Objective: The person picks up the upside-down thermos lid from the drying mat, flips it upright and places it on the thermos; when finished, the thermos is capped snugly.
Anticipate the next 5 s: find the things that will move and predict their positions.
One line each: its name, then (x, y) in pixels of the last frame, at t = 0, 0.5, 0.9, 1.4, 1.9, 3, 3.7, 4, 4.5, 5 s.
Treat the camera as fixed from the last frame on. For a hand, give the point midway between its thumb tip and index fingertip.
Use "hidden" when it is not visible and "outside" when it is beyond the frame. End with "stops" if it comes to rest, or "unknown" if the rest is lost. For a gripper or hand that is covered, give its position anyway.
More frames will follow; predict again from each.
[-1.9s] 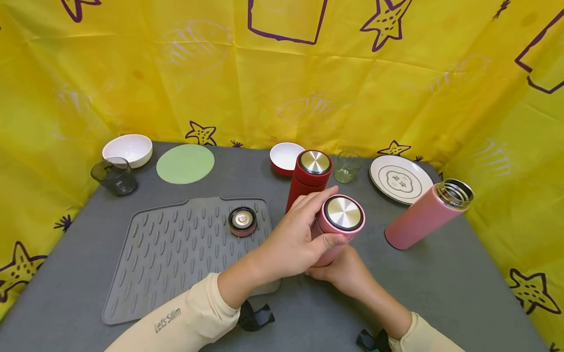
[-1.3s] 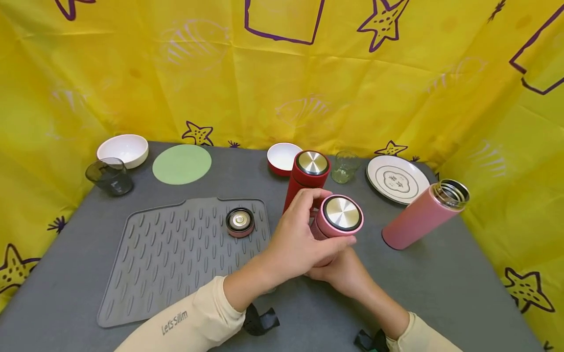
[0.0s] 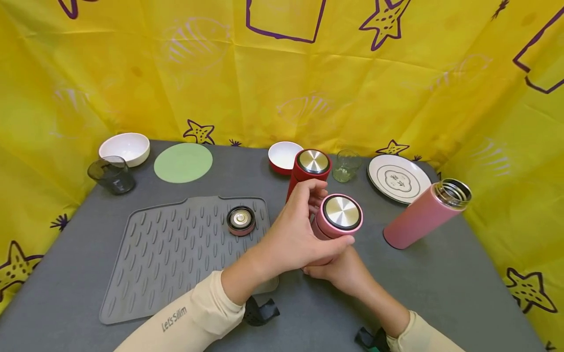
pink thermos bottle: (325, 244) (324, 248) (324, 242) (325, 245) (324, 249) (359, 216) (360, 206) stops
pink thermos lid with steel top: (340, 215) (342, 216) (343, 217) (343, 215) (343, 214) (381, 186) (381, 176) stops
left hand: (339, 215) (343, 220) (342, 218) (345, 220) (345, 218) (233, 219) (232, 223) (236, 220) (238, 219) (245, 227)
right hand: (305, 258) (305, 259) (304, 259) (305, 256) (306, 255) (340, 234) (340, 223) (355, 230) (364, 255) (342, 266)

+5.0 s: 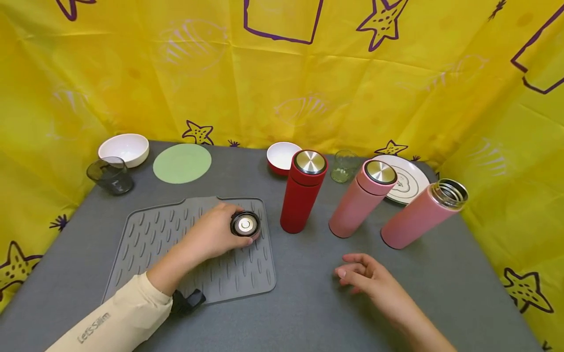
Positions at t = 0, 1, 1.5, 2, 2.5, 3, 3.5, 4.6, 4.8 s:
pink thermos bottle: (421, 215) (421, 215) (421, 215) (421, 215) (421, 215) (421, 215) (422, 214) (375, 251) (351, 258)
pink thermos lid with steel top: (246, 226) (293, 289) (298, 276) (294, 276) (298, 274) (292, 267) (282, 259) (275, 251) (282, 246)
left hand: (243, 228) (292, 295) (292, 289) (296, 279) (303, 280) (298, 274) (285, 267) (279, 256) (286, 250)
right hand: (339, 266) (293, 298) (297, 287) (295, 282) (301, 280) (382, 258) (407, 228) (353, 272) (331, 282)

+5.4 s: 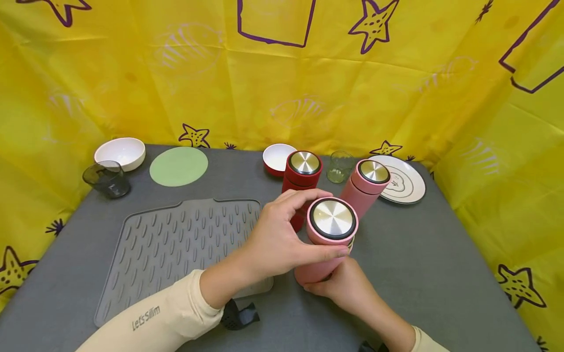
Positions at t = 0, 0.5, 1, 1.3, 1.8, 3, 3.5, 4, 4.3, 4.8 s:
pink thermos lid with steel top: (332, 221) (340, 225) (338, 230) stops

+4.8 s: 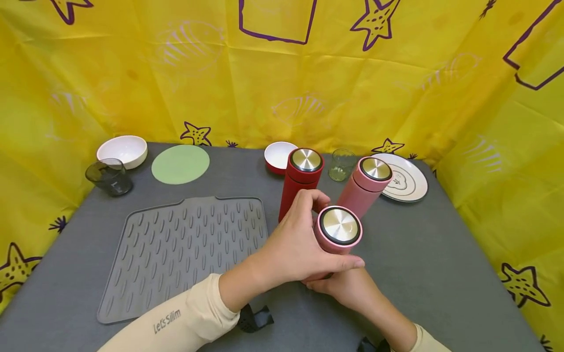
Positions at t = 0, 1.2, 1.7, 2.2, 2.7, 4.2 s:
pink thermos bottle: (324, 260) (323, 259) (322, 261) (323, 261) (324, 260) (353, 249)
pink thermos lid with steel top: (338, 228) (339, 228) (338, 229) (338, 229) (338, 228) (378, 225)
left hand: (343, 231) (339, 229) (339, 232) (340, 233) (339, 232) (271, 219)
right hand: (306, 271) (309, 272) (310, 270) (309, 271) (308, 273) (339, 271)

